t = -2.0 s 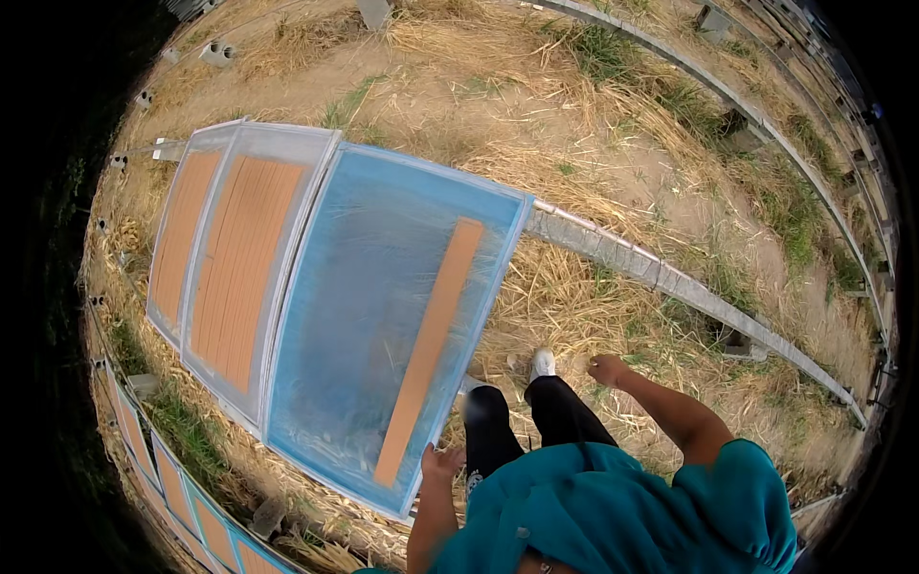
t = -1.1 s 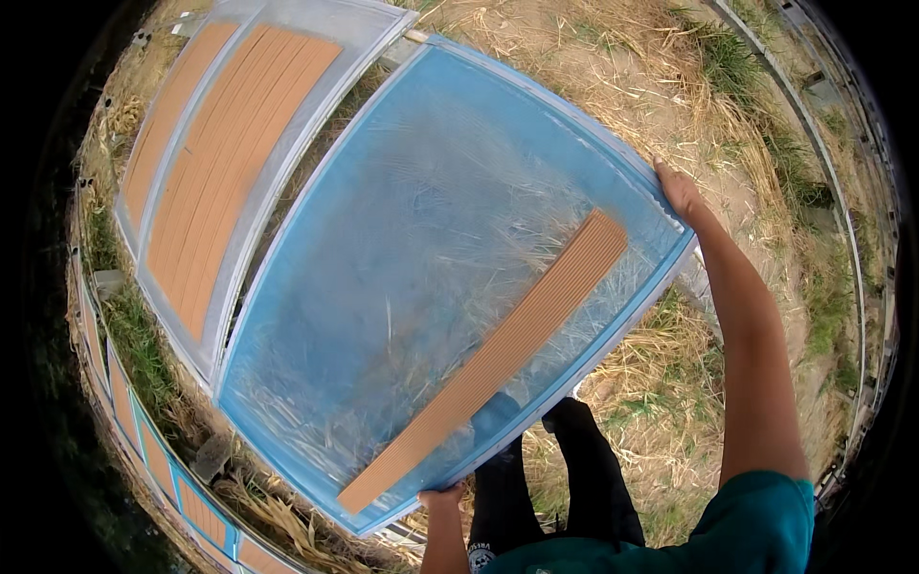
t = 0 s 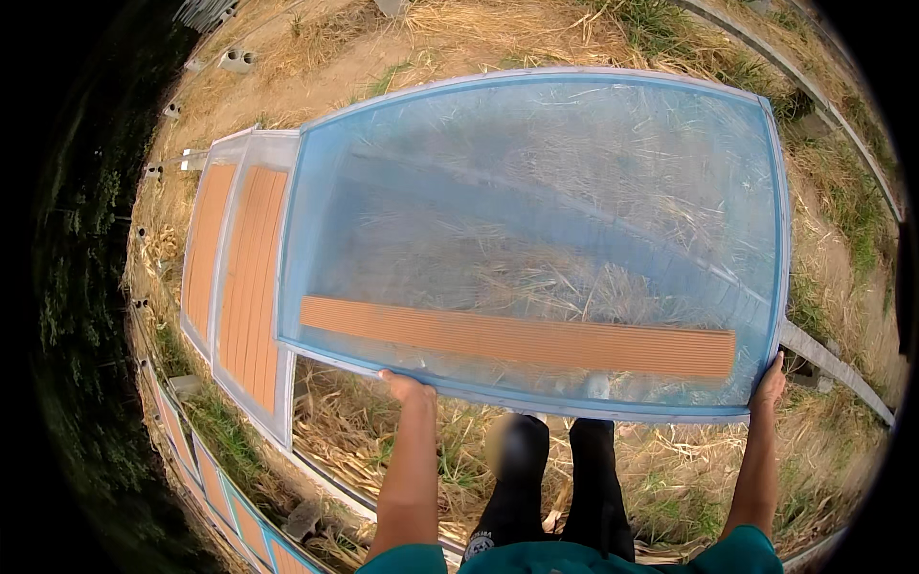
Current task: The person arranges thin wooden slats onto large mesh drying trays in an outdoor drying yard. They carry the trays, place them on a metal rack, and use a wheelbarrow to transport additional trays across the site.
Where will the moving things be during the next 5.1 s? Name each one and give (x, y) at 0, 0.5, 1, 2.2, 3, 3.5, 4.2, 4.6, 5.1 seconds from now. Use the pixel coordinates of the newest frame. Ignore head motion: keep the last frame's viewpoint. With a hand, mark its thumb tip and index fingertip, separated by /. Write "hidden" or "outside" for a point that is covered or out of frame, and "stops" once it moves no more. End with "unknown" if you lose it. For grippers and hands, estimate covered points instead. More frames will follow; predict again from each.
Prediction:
blue mesh drying tray: (538, 237) (523, 231) (499, 207) stops
bundle of thin tan slats: (517, 339) (512, 304) (499, 286) stops
left hand: (378, 372)/(397, 366) (406, 325)/(421, 326) (428, 400)/(428, 403) (301, 448)/(293, 447) (233, 346)/(236, 335) unknown
right hand: (783, 350)/(765, 362) (724, 336)/(722, 351) (708, 412)/(716, 407) (317, 287)/(322, 280) (289, 304)/(299, 301) (359, 390)/(371, 383) (360, 371)/(373, 368) (391, 372)/(402, 373) (366, 374)/(378, 373)

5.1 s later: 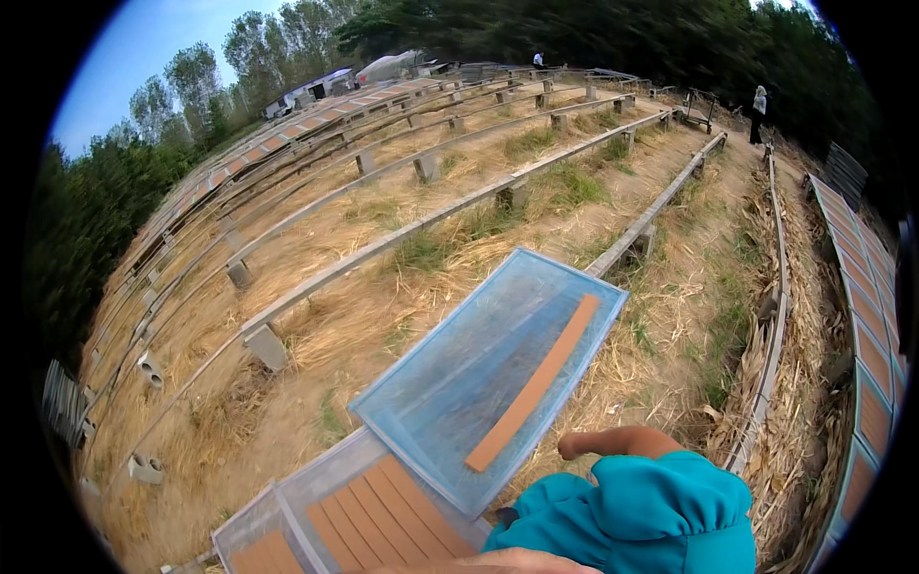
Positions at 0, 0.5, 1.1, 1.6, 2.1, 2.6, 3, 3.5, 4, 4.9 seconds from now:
left hand: outside (273, 546)/(216, 431) (194, 376)/(188, 335) (235, 374)/(235, 340) (218, 372)/(238, 341) (344, 436)/(344, 425) (382, 483)/(380, 478) (398, 513)/(394, 511) (410, 531)/(405, 530) outside
right hand: (564, 456)/(565, 455) (546, 452)/(549, 451) (563, 452)/(565, 451) (566, 453)/(566, 452) (573, 456)/(572, 456) (579, 400)/(580, 402) (499, 410)/(497, 410) (570, 419)/(566, 415) (566, 421)/(565, 418) (482, 471)/(476, 472)

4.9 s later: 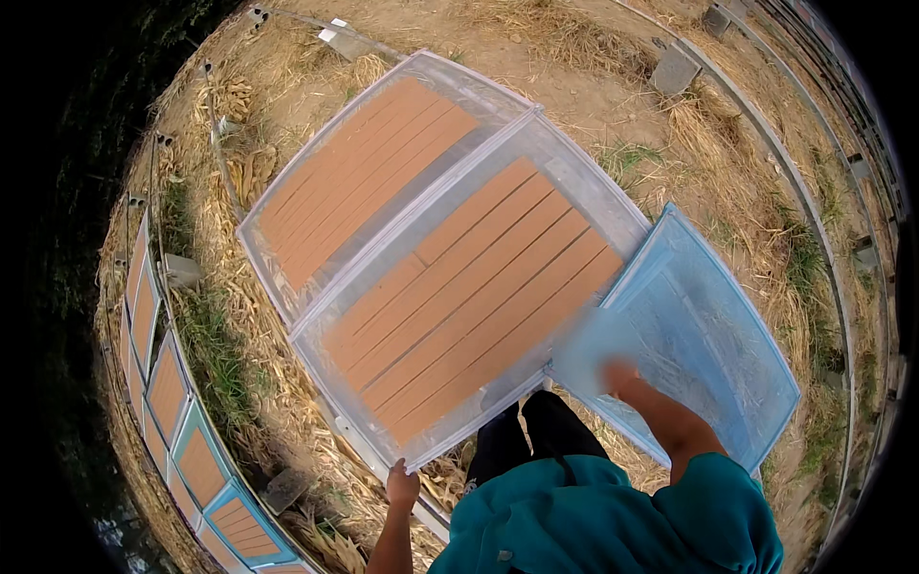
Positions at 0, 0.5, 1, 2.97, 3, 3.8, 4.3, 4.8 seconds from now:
bundle of thin tan slats: (467, 294) (462, 306) (454, 303) (442, 316) (439, 306) (426, 286) (481, 350) (506, 345)
left hand: (411, 475)/(401, 458) (461, 418)/(454, 393) (443, 394)/(434, 370) (407, 360)/(397, 338) (404, 357)/(393, 335) (383, 347)/(371, 320) (447, 426)/(436, 401) (442, 421)/(432, 393)
right hand: (606, 378)/(604, 369) (560, 338)/(544, 324) (545, 303)/(524, 293) (512, 276)/(493, 261) (508, 271)/(488, 255) (497, 242)/(473, 227) (555, 323)/(533, 309) (556, 335)/(532, 314)

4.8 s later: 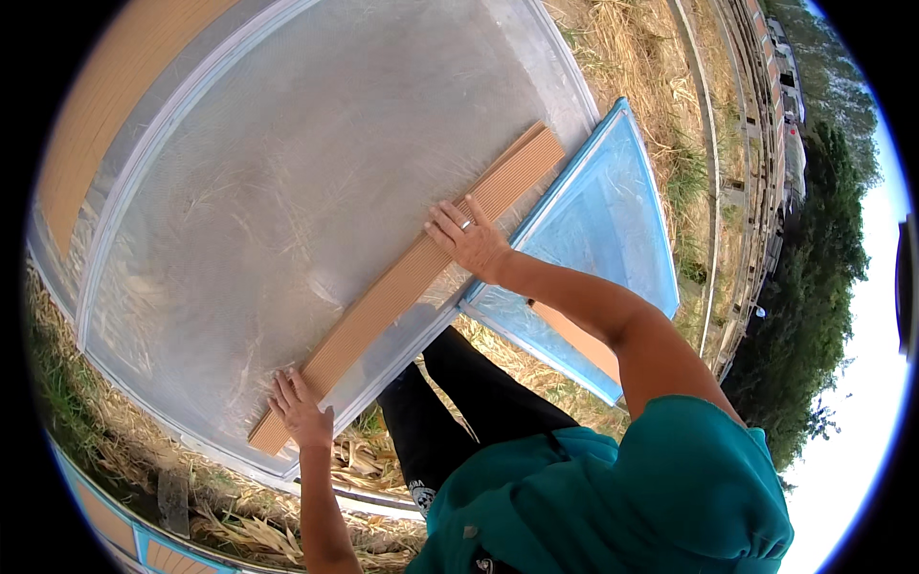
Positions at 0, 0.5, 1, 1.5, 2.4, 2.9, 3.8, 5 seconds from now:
blue mesh drying tray: (596, 251) (596, 251) (596, 251) (596, 251) (589, 271) (634, 233) (272, 295) (281, 240)
bundle of thin tan slats: (586, 344) (586, 344) (586, 344) (586, 344) (604, 340) (644, 348) (420, 384) (406, 308)
bundle of thin tan slats: (402, 284) (424, 251) (430, 249) (434, 238) (355, 365) stops
left hand: (316, 405)/(289, 370) (409, 314)/(393, 260) (389, 321)/(372, 268) (386, 305)/(375, 258) (494, 220)/(462, 230) (523, 225)/(496, 246) (223, 506)/(245, 499) (245, 436)/(234, 446)
right hand: (466, 253)/(430, 222) (531, 299)/(529, 268) (530, 174)/(503, 140) (526, 170)/(512, 140) (557, 375)/(534, 363) (595, 371)/(569, 361) (430, 396)/(417, 394) (442, 313)/(425, 318)

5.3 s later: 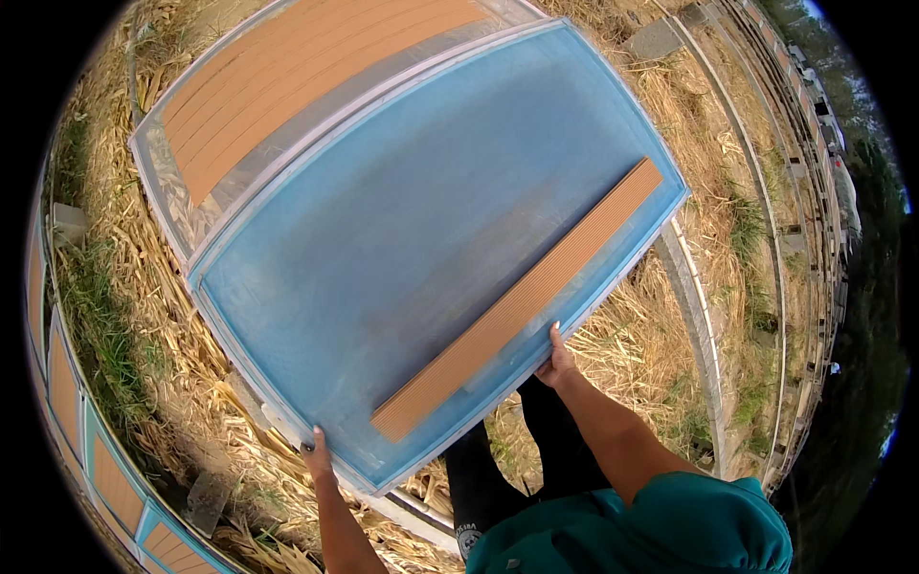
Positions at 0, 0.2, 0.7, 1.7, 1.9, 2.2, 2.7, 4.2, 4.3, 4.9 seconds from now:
blue mesh drying tray: (438, 244) (448, 250) (436, 256) (356, 278) (356, 278) (356, 278) (434, 284) (447, 258) (444, 266) (450, 270)
bundle of thin tan slats: (531, 298) (533, 305) (528, 314) (465, 334) (465, 334) (465, 334) (498, 315) hidden hidden hidden
white mesh drying tray: (438, 248) (444, 253) (435, 260) (353, 282) (353, 282) (353, 282) (422, 284) hidden hidden hidden
white mesh drying tray: (309, 79) (309, 79) (309, 79) (305, 104) (301, 108) (303, 101) (375, 167) (447, 257) (441, 263) (450, 266)
bundle of thin tan slats: (302, 75) (302, 75) (302, 75) (308, 86) (303, 89) (306, 73) (368, 149) (450, 259) (445, 265) (463, 267)
left hand: (320, 427)/(305, 440) (318, 433)/(300, 444) (333, 441)/(321, 449) (270, 363)/(248, 379) (271, 365)/(249, 382) (270, 365)/(248, 381) (260, 368)/(243, 379) (293, 474)/(302, 468) (292, 460)/(306, 465) (439, 422)/(422, 385)
right hand: (557, 322)/(535, 332) (556, 331)/(535, 340) (550, 332)/(535, 342) (286, 147)/(300, 157) (287, 148)/(291, 160) (296, 127)/(297, 137) (483, 217)/(470, 233) (542, 398)/(533, 396) (534, 392)/(528, 394) (563, 304)/(548, 280)

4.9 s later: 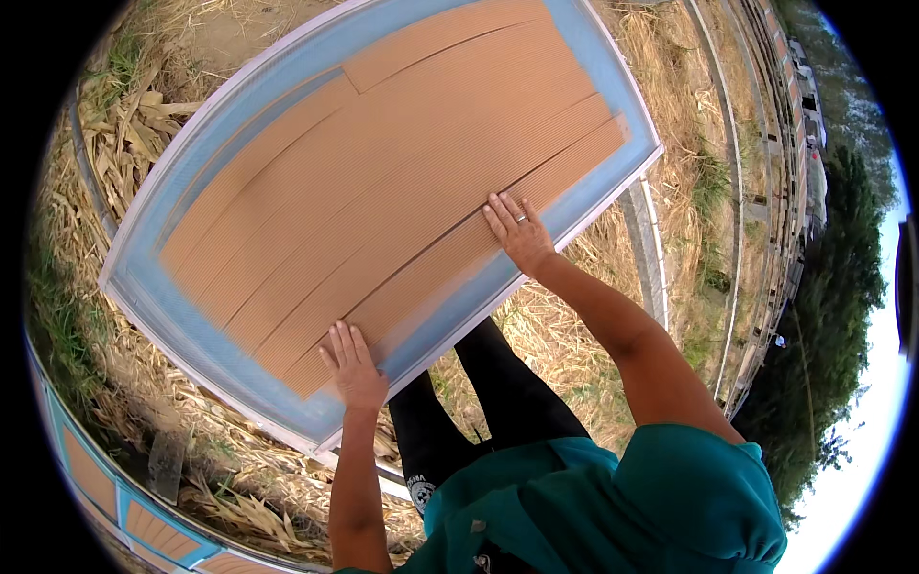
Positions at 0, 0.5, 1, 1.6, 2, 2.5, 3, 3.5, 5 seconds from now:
bundle of thin tan slats: (395, 194) (407, 168) (396, 156) (387, 152) (391, 163) (374, 148) (370, 151) (347, 108) (352, 139)
left hand: (366, 368)/(346, 329) (350, 347)/(333, 308) (321, 322)/(303, 279) (275, 292)/(256, 253) (313, 318)/(308, 294) (310, 306)/(290, 261) (292, 283)/(272, 237) (228, 226)/(211, 174) (261, 237)/(247, 222)
right hand: (505, 239)/(490, 212) (503, 218)/(477, 191) (482, 182)/(453, 156) (462, 132)/(439, 111) (490, 178)/(472, 164) (478, 163)/(450, 136) (471, 138)/(443, 113) (449, 62)/(418, 28) (456, 96)/(445, 83)

